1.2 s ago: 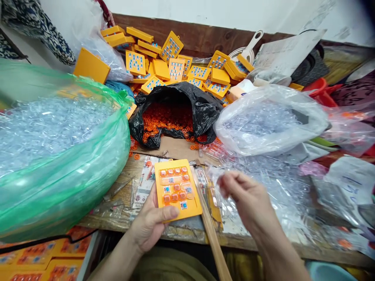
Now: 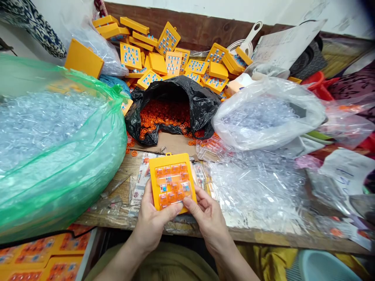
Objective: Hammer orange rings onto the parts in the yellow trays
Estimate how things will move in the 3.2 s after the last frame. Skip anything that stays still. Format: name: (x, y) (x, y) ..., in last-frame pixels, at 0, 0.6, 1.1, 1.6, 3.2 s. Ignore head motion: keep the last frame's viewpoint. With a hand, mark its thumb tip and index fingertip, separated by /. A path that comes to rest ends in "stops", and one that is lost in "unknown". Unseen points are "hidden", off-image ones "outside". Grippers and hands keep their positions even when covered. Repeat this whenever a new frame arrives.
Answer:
yellow plastic tray: (173, 184) (175, 201) (170, 200) (177, 191) (179, 196)
clear plastic cover strip: (176, 199) (176, 206) (175, 212) (179, 210) hidden
small clear plastic cap: hidden hidden (52, 108) (192, 191) hidden
left hand: (183, 201)/(165, 177) (185, 210)/(170, 177) (176, 212)/(164, 177) (184, 209)/(171, 176) (166, 193)/(166, 184)
right hand: (182, 196)/(180, 184) (82, 122)/(72, 124) (56, 111)/(53, 108) (204, 197)/(191, 191) (178, 212)/(169, 208)

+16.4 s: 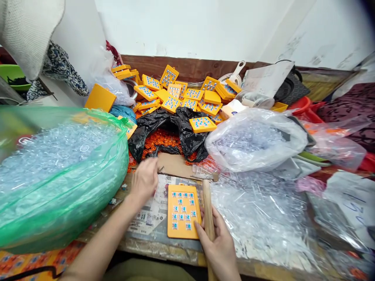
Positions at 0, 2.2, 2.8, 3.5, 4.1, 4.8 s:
wooden-handled hammer: (208, 215) hidden (199, 212) (207, 218) (214, 218) (202, 216)
orange ring: hidden hidden hidden hidden (174, 178) (178, 193)
left hand: (160, 177)/(162, 168) (166, 169)/(169, 169) (174, 196)/(174, 179) (159, 152)/(159, 149) (174, 179)/(176, 172) (179, 197)/(180, 181)

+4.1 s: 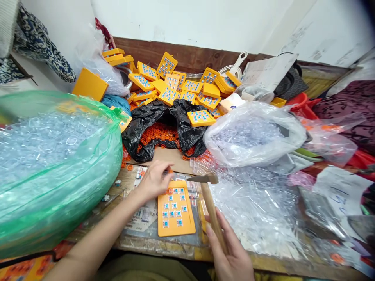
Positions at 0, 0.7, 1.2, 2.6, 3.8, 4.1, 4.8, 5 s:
wooden-handled hammer: (211, 212) (200, 211) hidden (211, 211) (219, 216) (221, 222) (208, 223) (211, 224)
orange ring: (171, 172) (175, 187) stops
left hand: (171, 173)/(173, 166) (175, 192)/(177, 175) (169, 151)/(173, 152) (176, 150)/(180, 148) (171, 160)/(173, 164) (168, 159)/(171, 164) (182, 199)/(189, 180) (182, 197)/(186, 178)
right hand: (208, 227)/(210, 209) (208, 234)/(202, 213) unknown

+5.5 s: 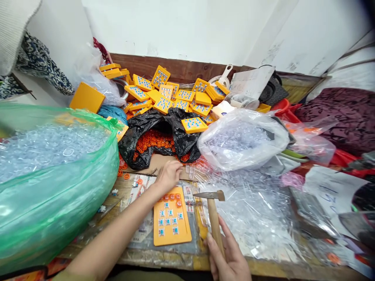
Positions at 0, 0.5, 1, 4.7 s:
wooden-handled hammer: (214, 225) (209, 230) (202, 236) (208, 232)
left hand: (180, 171)/(184, 171) (177, 171)/(180, 173) (170, 213)/(173, 192) (172, 194)/(173, 185)

